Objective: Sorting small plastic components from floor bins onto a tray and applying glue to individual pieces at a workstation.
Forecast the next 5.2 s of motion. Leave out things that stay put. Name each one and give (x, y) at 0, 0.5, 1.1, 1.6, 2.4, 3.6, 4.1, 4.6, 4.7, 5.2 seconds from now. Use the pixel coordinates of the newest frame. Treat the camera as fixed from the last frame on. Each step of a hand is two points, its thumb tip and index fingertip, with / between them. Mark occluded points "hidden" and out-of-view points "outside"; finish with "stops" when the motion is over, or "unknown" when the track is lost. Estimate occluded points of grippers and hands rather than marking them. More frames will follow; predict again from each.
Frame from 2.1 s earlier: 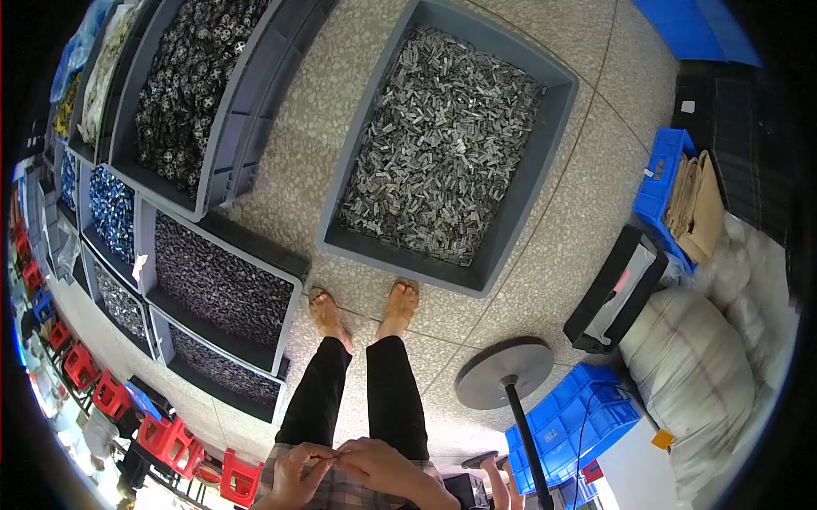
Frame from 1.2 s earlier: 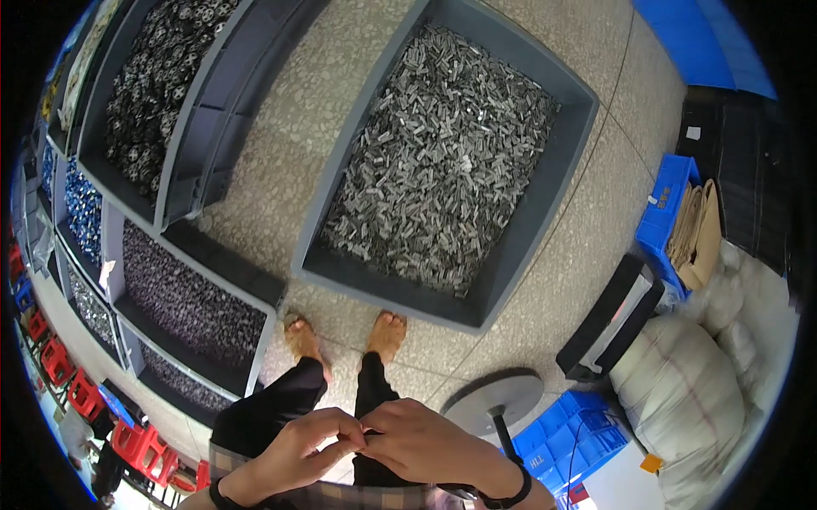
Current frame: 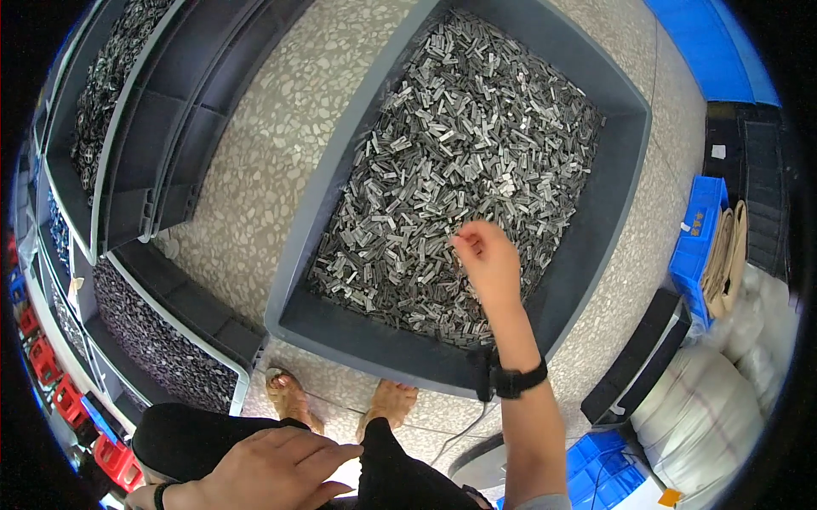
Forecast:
small silver-gray plastic piece: (458, 237) (470, 306) (469, 281) (446, 269) hidden hidden hidden hidden hidden hidden
left hand: (335, 487)/(353, 450) (353, 494)/(360, 456) (348, 493)/(357, 453) (350, 493)/(359, 454) outside/(196, 498) (145, 501)/(137, 493) (110, 478)/(106, 469) (103, 455)/(77, 420) unknown
right hand: (457, 244)/(461, 236) (482, 314)/(469, 291) (483, 282)/(468, 271) (466, 276)/(458, 264) outside/(284, 502) outside/(156, 501) (126, 488)/(120, 472) (108, 452)/(107, 434) (92, 409)/(96, 399) (174, 323)/(168, 315)

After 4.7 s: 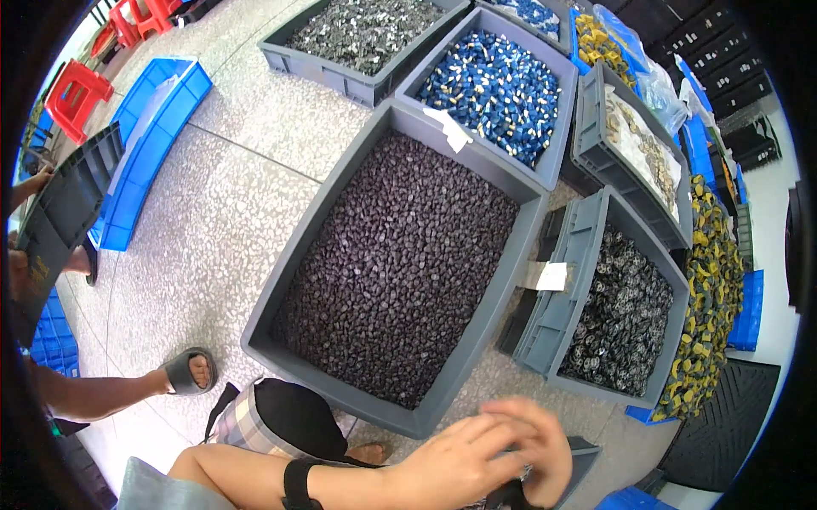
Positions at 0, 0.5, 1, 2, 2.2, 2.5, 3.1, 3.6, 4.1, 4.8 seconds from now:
handful of dark purple plastic pieces: hidden (418, 306) (427, 345) (424, 334) (439, 333) (432, 311) hidden hidden hidden hidden
left hand: (515, 472)/(544, 445) (479, 509)/(502, 491) (482, 507)/(497, 495) (489, 505)/(507, 491) (506, 505)/(508, 495) (511, 498)/(514, 488) (519, 479)/(526, 472) (522, 473)/(531, 464) stops
right hand: (506, 430)/(495, 410) (409, 313)/(415, 304) (442, 323)/(420, 320) (434, 311)/(420, 318) (449, 312)/(438, 318) (425, 309)/(433, 297) (438, 310)/(436, 307) (451, 315)/(447, 310) (453, 320)/(449, 315) (495, 366)/(492, 354)

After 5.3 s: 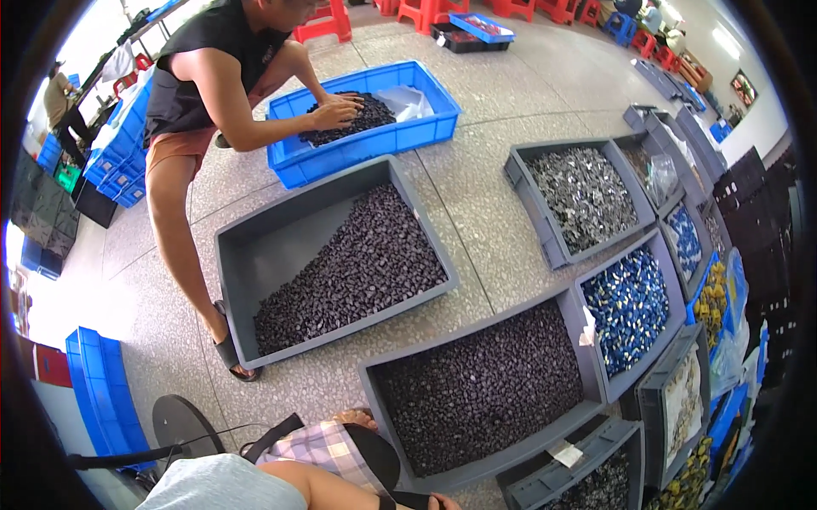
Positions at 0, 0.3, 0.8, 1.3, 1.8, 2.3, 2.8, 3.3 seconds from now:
left hand: outside outside outside/(307, 506) outside/(237, 482) (157, 349)/(175, 386) (196, 356)/(194, 378) (453, 55)/(431, 119) outside
right hand: (452, 504)/(459, 497) outside outside unknown

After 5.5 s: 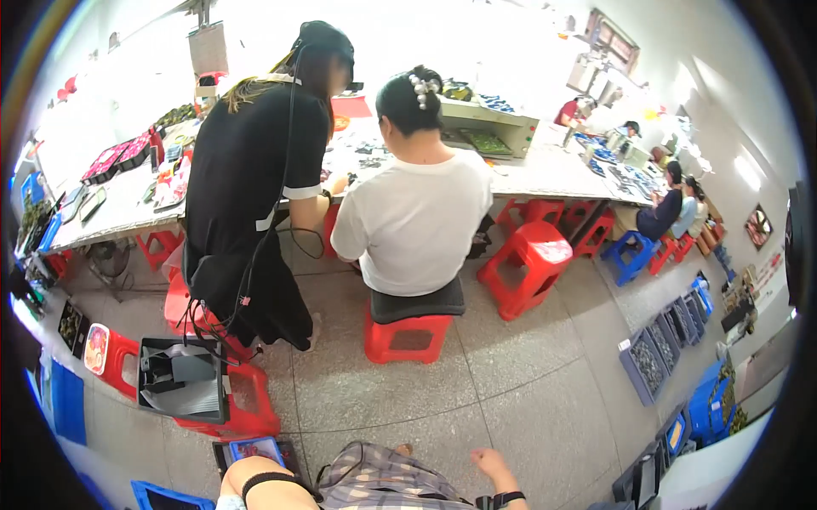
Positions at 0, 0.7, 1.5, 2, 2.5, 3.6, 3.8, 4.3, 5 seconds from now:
right hand: (468, 460)/(470, 457) (485, 341)/(485, 346) (506, 308)/(505, 313) (496, 319)/(497, 324) (495, 323)/(495, 328) (493, 331)/(493, 336) (494, 333)/(494, 338) (490, 332)/(490, 337) (489, 330)/(487, 334)

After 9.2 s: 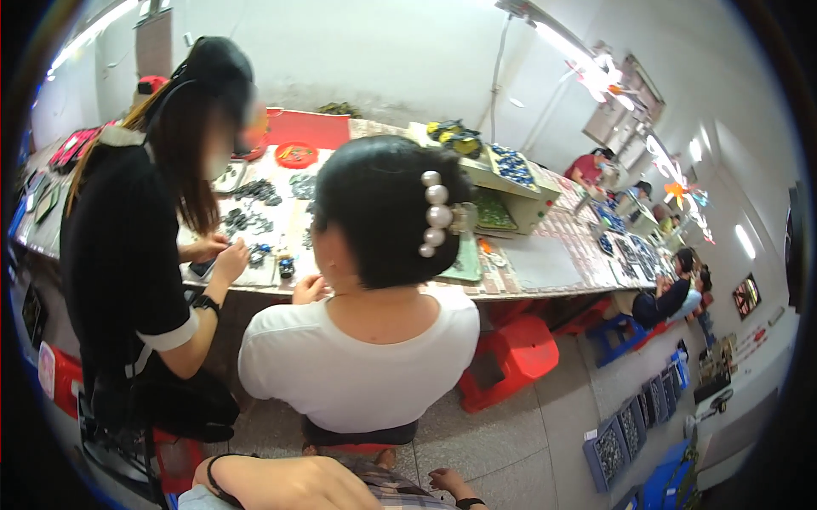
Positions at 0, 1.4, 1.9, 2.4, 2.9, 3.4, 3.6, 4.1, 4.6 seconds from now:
right hand: (430, 474)/(430, 476) (428, 437)/(429, 437) (392, 462)/(394, 459) outside outside unknown

